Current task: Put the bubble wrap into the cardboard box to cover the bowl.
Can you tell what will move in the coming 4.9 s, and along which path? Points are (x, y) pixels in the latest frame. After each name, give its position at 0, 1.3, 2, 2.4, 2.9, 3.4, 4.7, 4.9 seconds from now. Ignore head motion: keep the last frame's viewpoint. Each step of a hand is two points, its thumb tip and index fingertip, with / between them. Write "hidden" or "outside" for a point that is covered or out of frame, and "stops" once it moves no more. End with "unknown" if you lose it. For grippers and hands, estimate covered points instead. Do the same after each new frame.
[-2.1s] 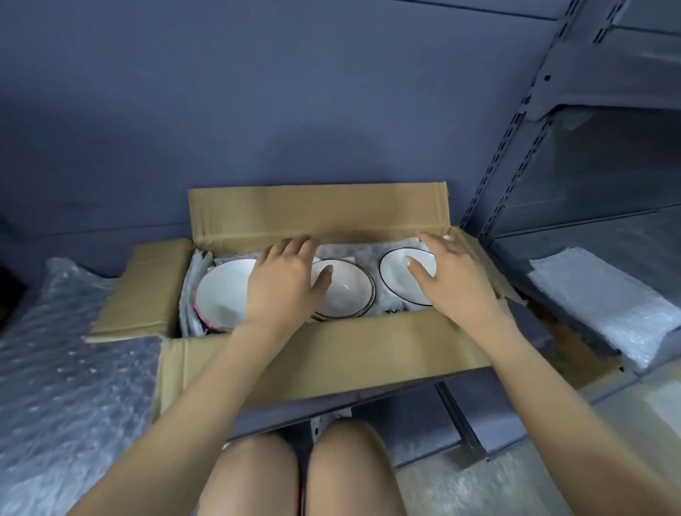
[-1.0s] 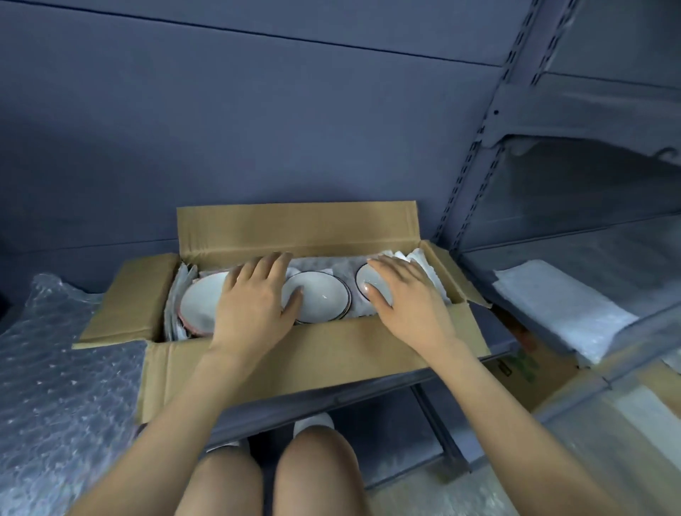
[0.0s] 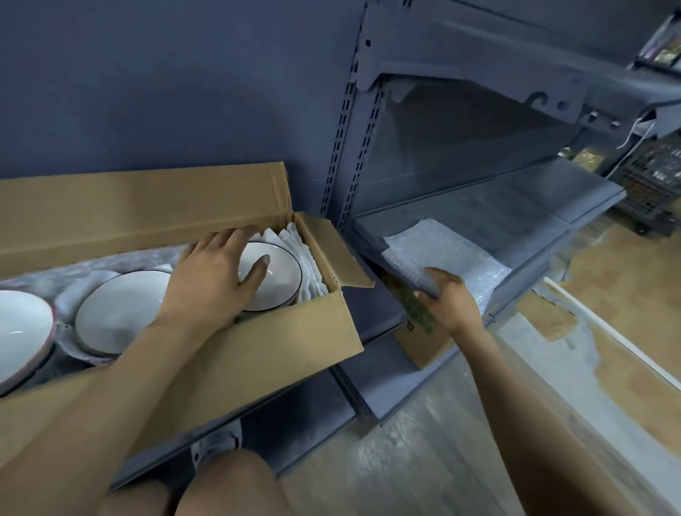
small bubble wrap sheet: (447, 261) (350, 203) (34, 262) (27, 276) outside outside hidden hidden
small bubble wrap sheet: hidden hidden hidden hidden (106, 246) (113, 229) (234, 260) (234, 260)
left hand: (264, 257)/(256, 234) (217, 276)/(214, 246) (34, 291)/(35, 293) (24, 329)/(30, 305) outside/(4, 304) outside unknown
right hand: (415, 293)/(426, 275) (388, 225)/(383, 217) (120, 307)/(118, 299) (46, 348)/(75, 295) (64, 313)/(62, 291) (146, 269)/(129, 269) outside/(17, 294) outside

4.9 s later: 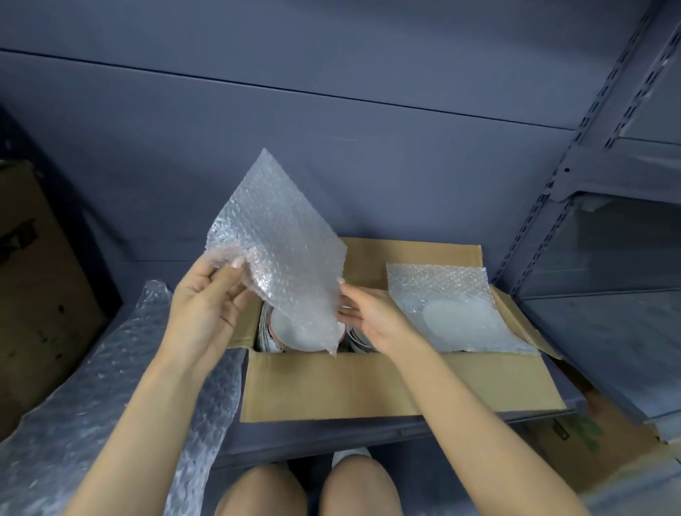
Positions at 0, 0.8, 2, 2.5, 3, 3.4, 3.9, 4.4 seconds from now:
small bubble wrap sheet: (285, 247) (340, 285) (330, 305) (333, 308) (330, 314) (331, 318) stops
left hand: (245, 261)/(250, 257) (270, 279)/(273, 288) (282, 297)/(282, 289) (322, 312)/(309, 283) (322, 313)/(309, 278) (334, 314)/(312, 281) (337, 321)/(310, 287) (338, 319)/(313, 289)
right hand: (335, 282)/(328, 286) (387, 281)/(384, 267) (379, 306)/(386, 290) (380, 305)/(388, 277) (343, 300)/(345, 277) (341, 302)/(344, 282) (334, 307)/(342, 284) (332, 307)/(340, 282)

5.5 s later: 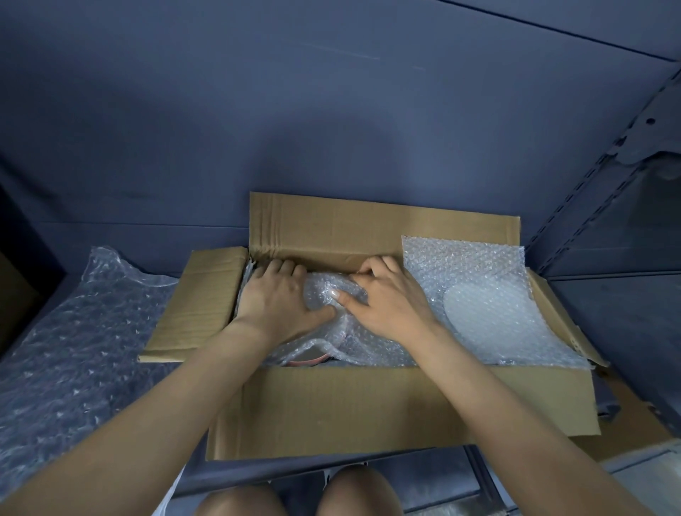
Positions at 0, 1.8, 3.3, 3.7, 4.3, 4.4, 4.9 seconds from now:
small bubble wrap sheet: (328, 316) (316, 310) (312, 312) (326, 311) (341, 314) (344, 315) (354, 315)
left hand: (344, 305)/(303, 271) (297, 358)/(319, 279) unknown
right hand: (334, 289)/(351, 272) (330, 366)/(313, 283) (330, 373)/(310, 289) (381, 362)/(346, 293) (387, 371)/(358, 287) (396, 373)/(362, 285) (433, 315)/(418, 277)

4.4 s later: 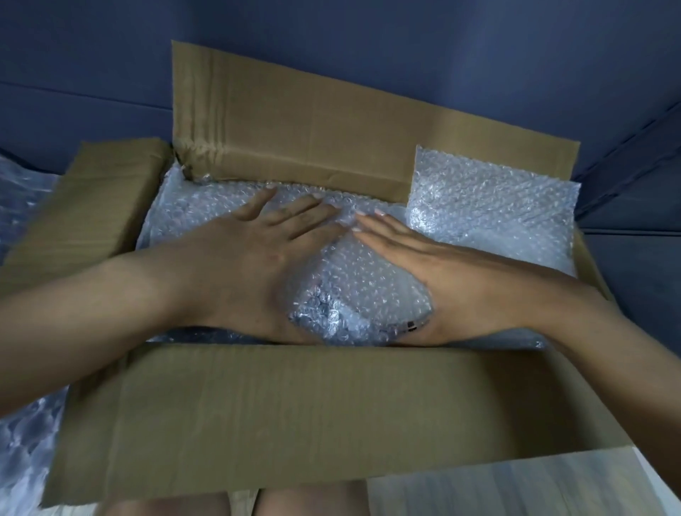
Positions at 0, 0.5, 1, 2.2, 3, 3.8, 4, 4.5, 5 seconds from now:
small bubble wrap sheet: (314, 268) (319, 270) (276, 257) stops
small bubble wrap sheet: (492, 238) (492, 238) (495, 250) (514, 244) (497, 262) (482, 269) (481, 269) (478, 274) (483, 278)
left hand: (303, 322)/(340, 223) (345, 323)/(360, 212) (426, 208)/(422, 179) (435, 173)/(424, 160) (432, 233)/(429, 181) (499, 294)/(451, 210) (498, 254)/(457, 199) (486, 273)/(461, 200) (505, 282)/(467, 206)
right hand: (382, 347)/(348, 218) (451, 278)/(436, 215) (574, 227)/(573, 200) (602, 205)/(592, 203) (561, 235)/(554, 231) (500, 248)/(500, 204) (500, 247)/(503, 202) (494, 250)/(507, 203) (494, 251)/(497, 221)

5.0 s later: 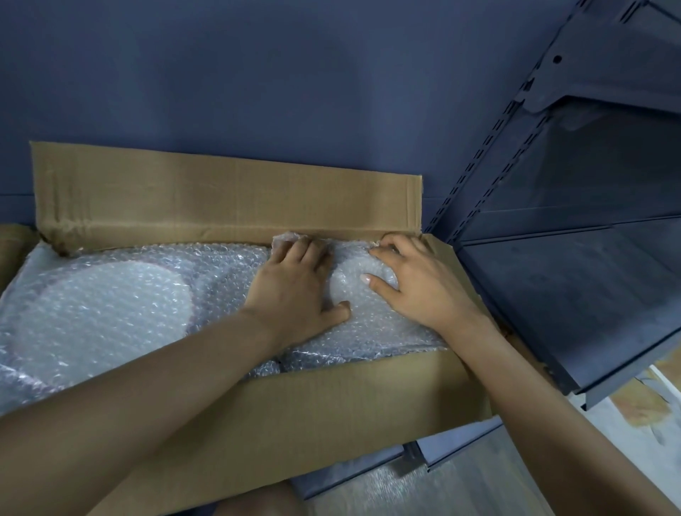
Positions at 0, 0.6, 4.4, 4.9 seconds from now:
left hand: (360, 301)/(336, 241) (358, 300)/(313, 245) unknown
right hand: (364, 275)/(371, 248) (357, 274)/(369, 250) (413, 349)/(368, 274) (418, 346)/(378, 266)

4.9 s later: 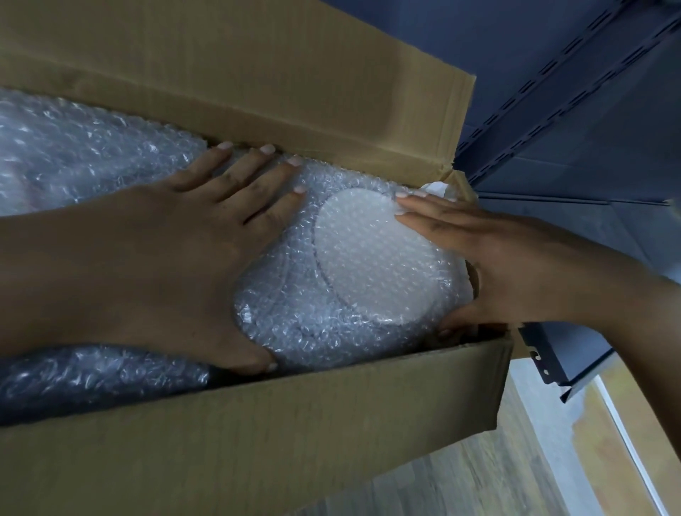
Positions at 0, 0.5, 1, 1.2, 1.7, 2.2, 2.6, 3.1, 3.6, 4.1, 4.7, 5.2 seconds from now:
small bubble wrap sheet: (340, 266) (340, 262) (334, 263) (288, 287) stops
right hand: (431, 340)/(385, 207) (416, 311)/(402, 195) (377, 284)/(382, 155) (294, 273)/(305, 183) outside unknown

